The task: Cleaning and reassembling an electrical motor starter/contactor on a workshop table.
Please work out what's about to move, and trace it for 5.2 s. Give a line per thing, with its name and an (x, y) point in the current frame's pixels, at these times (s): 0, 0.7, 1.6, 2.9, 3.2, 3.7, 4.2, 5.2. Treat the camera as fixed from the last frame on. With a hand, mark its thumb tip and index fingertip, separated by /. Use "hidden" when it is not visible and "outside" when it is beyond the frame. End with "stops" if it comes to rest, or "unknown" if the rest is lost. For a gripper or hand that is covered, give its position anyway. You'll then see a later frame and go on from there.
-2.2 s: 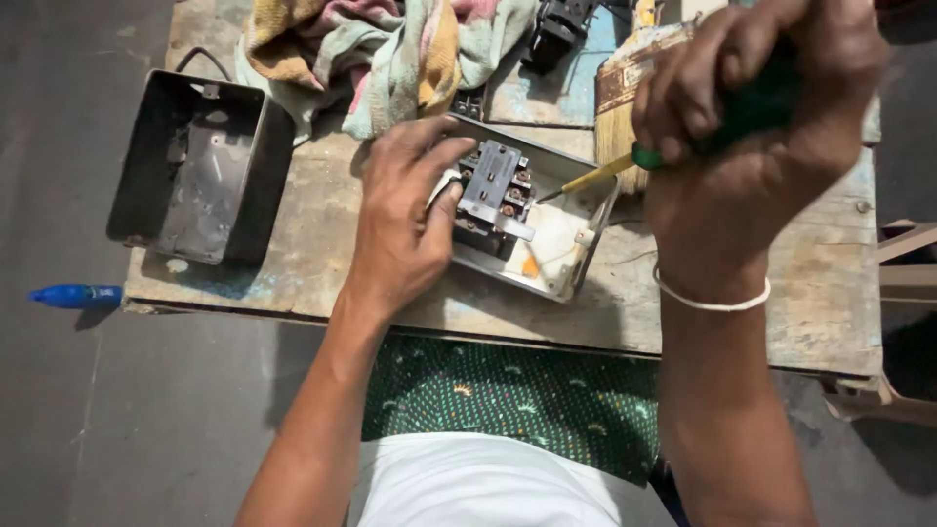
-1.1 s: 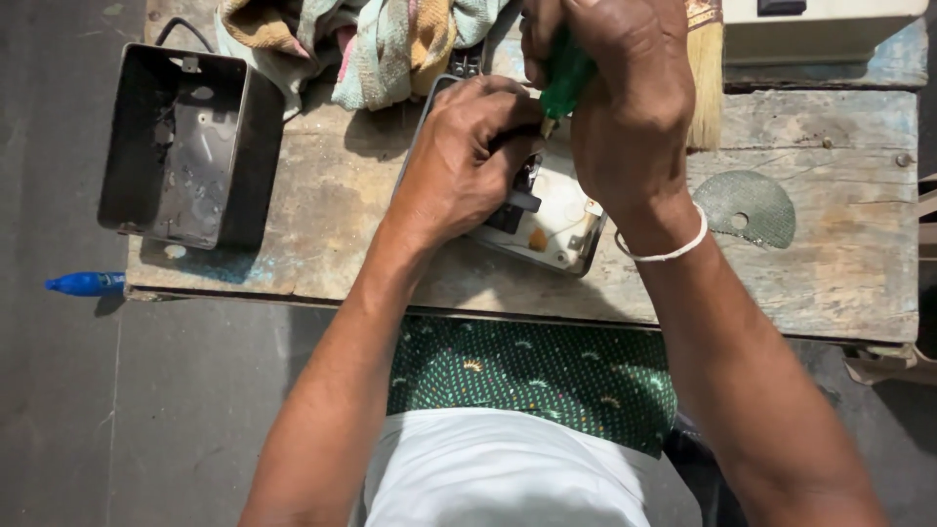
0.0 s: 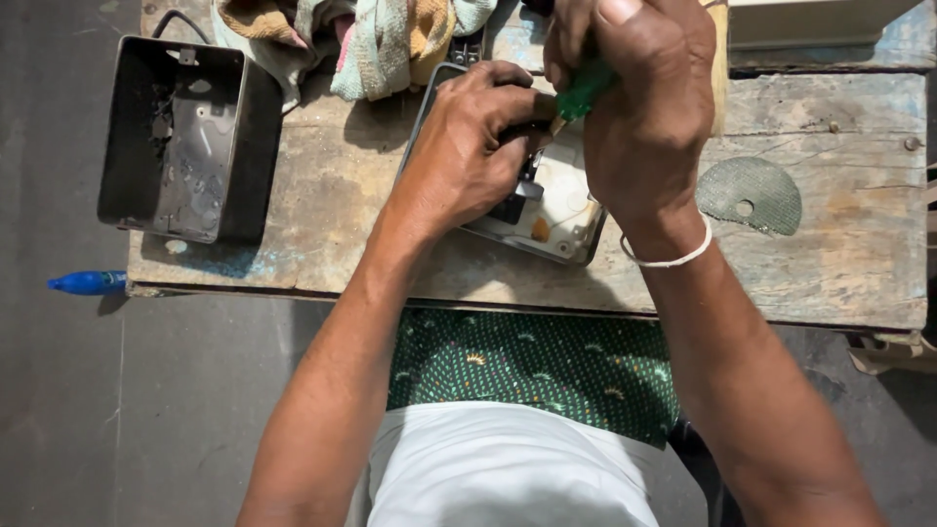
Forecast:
green-handled screwdriver with yellow shaft: (565, 116) hidden hidden (738, 160) (603, 125) (612, 143) (631, 39) (729, 164)
grey metal starter base with contactor: (515, 183) (520, 188) (532, 185) (538, 173) (527, 183) (524, 180) (530, 182) (510, 189)
left hand: (515, 141)/(549, 118) (549, 137)/(550, 130) (551, 142)/(565, 123) (497, 178)/(487, 128) (484, 195)/(475, 140) (484, 199)/(478, 147) (496, 213)/(439, 140) (460, 204)/(417, 122)
right hand: (627, 11)/(588, 78) (549, 15)/(550, 80) (560, 21)/(605, 95) unknown

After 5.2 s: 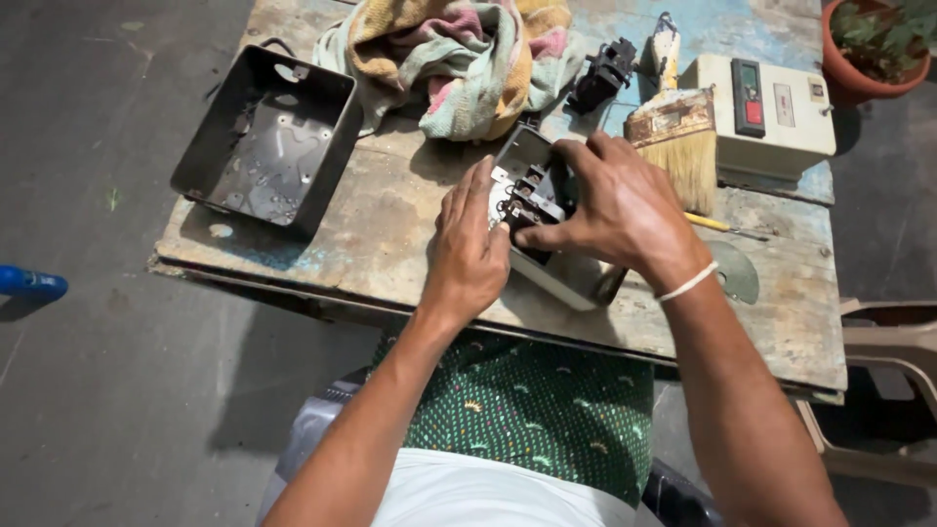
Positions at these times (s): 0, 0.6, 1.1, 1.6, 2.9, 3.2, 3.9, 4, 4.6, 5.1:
green-handled screwdriver with yellow shaft: (694, 220) (606, 181) (614, 191) (591, 207) hidden (610, 198) stops
grey metal starter base with contactor: (539, 220) (563, 227) (558, 236) (515, 231) (523, 231) (525, 231) (523, 232) (524, 231) (523, 229) (539, 219)
left hand: (497, 225)/(482, 156) (539, 248)/(514, 199) (525, 250)/(516, 195) (477, 219)/(485, 172) (522, 260)/(495, 168) (522, 254)/(498, 169) (528, 251)/(490, 175) (528, 252)/(493, 172) stops
right hand: (531, 243)/(573, 139) (572, 209)/(553, 166) (573, 229)/(562, 183) (549, 234)/(549, 175) (568, 200)/(576, 176) (538, 227)/(566, 177) (541, 226)/(570, 173) (543, 225)/(572, 173) (564, 201)/(582, 173) (523, 133)/(543, 130)

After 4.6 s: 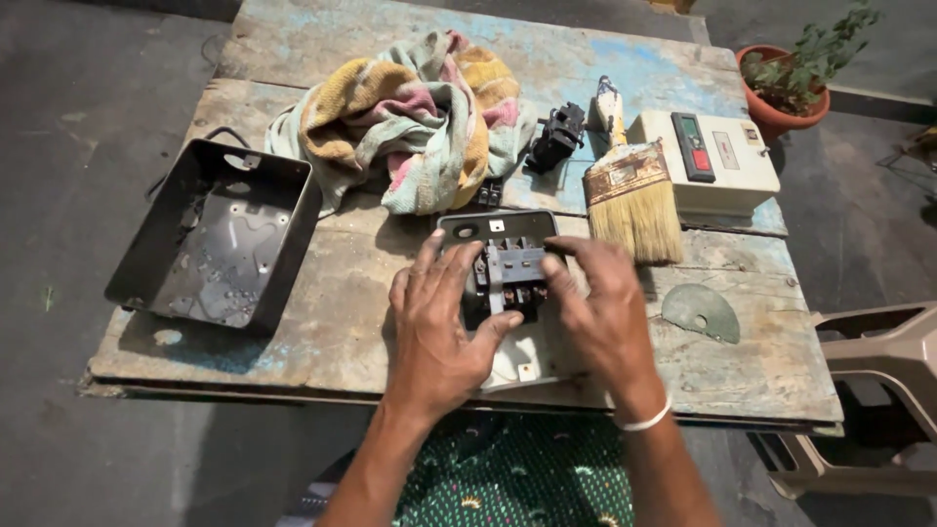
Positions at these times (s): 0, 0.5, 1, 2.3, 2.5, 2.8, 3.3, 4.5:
grey metal starter base with contactor: (509, 297) (524, 285) (524, 285) (524, 285) (524, 285) (524, 285) (534, 296) (540, 299)
black overload relay with red button: (489, 192) (495, 192) (518, 153) (580, 291) (586, 296) (606, 297) (603, 325) (568, 339)
left hand: (520, 318)/(474, 246) (522, 316)/(478, 242) (521, 315)/(477, 241) (579, 336)/(532, 265) (588, 354)/(537, 276) (529, 362)/(523, 279) (519, 320)/(525, 277) (537, 307)/(529, 248)
right hand: (546, 264)/(558, 233) (493, 197)/(511, 191) (539, 145)/(544, 147) (599, 311)/(587, 261) (590, 318)/(582, 264) (609, 325)/(609, 263) (598, 358)/(591, 281) (558, 133)/(604, 110)

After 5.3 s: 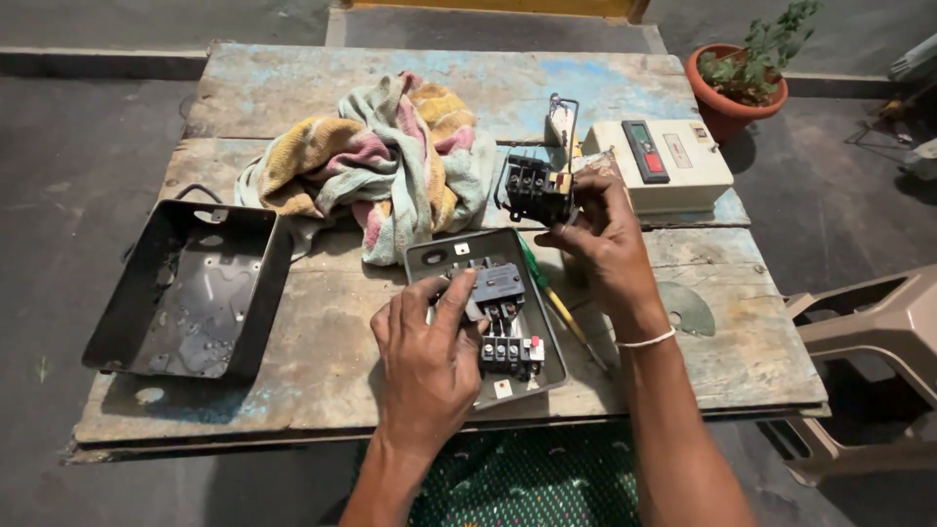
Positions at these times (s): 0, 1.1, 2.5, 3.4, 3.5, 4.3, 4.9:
black relay block with bent wires: (537, 190) (553, 253) (539, 257) (538, 226) (551, 198) (524, 172) (515, 180)
small black plastic cover: hidden hidden hidden (488, 217) (482, 216) (423, 210) (428, 199)
green, yellow and pink towel: (373, 164) (373, 164) (373, 164) (373, 164) (373, 164) (361, 155) (319, 162)
left hand: (477, 327)/(469, 270) (536, 267)/(523, 231) (520, 246)/(512, 227) (473, 212)/(499, 206) (458, 207)/(498, 212) (414, 194)/(424, 219) (413, 199)/(434, 193)
right hand: (558, 229)/(575, 190) (570, 262)/(580, 230) (568, 285)/(573, 244) (565, 254)/(577, 219) (567, 232)/(582, 197) (459, 194)/(487, 191) (414, 207)/(412, 172)

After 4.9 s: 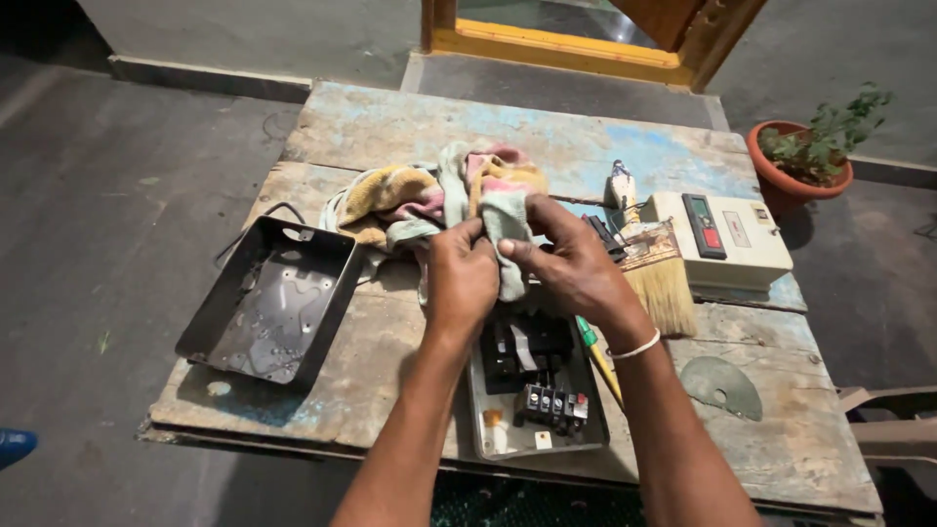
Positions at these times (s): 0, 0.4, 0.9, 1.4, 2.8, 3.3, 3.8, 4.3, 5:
small black plastic cover: (512, 241) (520, 234) (530, 225) (517, 244) (512, 264) (523, 251) (513, 257) (524, 245) (505, 257)
green, yellow and pink towel: (447, 202) (455, 210) (473, 232) (464, 242) (464, 244) (473, 240) (464, 242) (466, 235) (457, 247)
left hand: (494, 238)/(513, 235) (512, 231)/(521, 232) (530, 244)/(536, 200) (524, 263)/(522, 222) (518, 276)/(522, 232) (519, 267)/(515, 224) (513, 271)/(511, 227) (528, 253)/(523, 239) (496, 275)/(509, 236)
right hand: (501, 248)/(501, 215) (535, 218)/(548, 223) (546, 239)/(554, 230) (560, 233)/(565, 226) (531, 255)/(533, 232) (598, 219)/(594, 210) (535, 248)/(535, 231) (547, 226)/(554, 228) (528, 237)/(531, 223)

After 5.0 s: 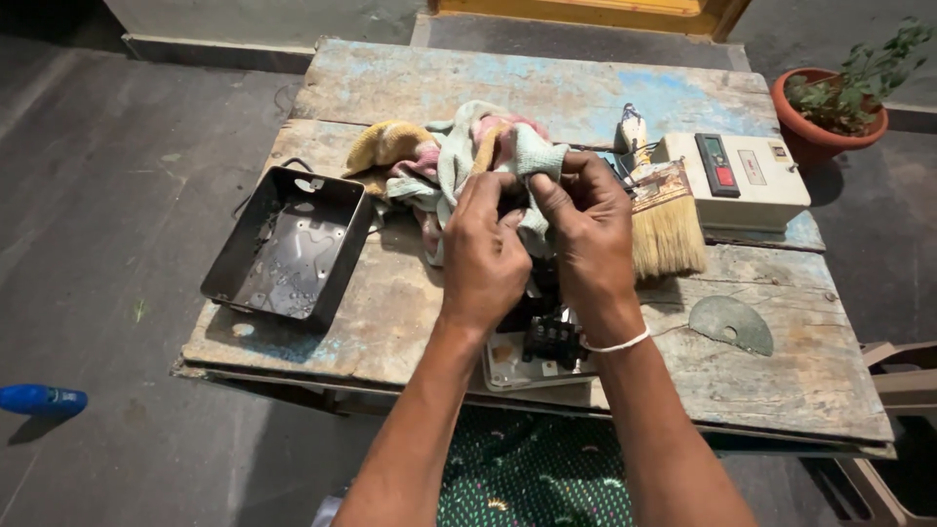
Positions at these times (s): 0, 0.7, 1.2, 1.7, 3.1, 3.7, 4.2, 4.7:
left hand: (506, 220)/(518, 180) (517, 212)/(515, 182) (504, 220)/(511, 180) (507, 199)/(489, 163) (517, 222)/(516, 167) (518, 224)/(516, 177) (507, 225)/(512, 171) (506, 224)/(509, 172)
right hand: (535, 177)/(538, 164) (545, 183)/(546, 176) (527, 182)/(527, 168) (588, 165)/(579, 162) (559, 169)/(544, 175) (539, 174)/(528, 197) (531, 190)/(513, 180) (529, 192)/(507, 183)

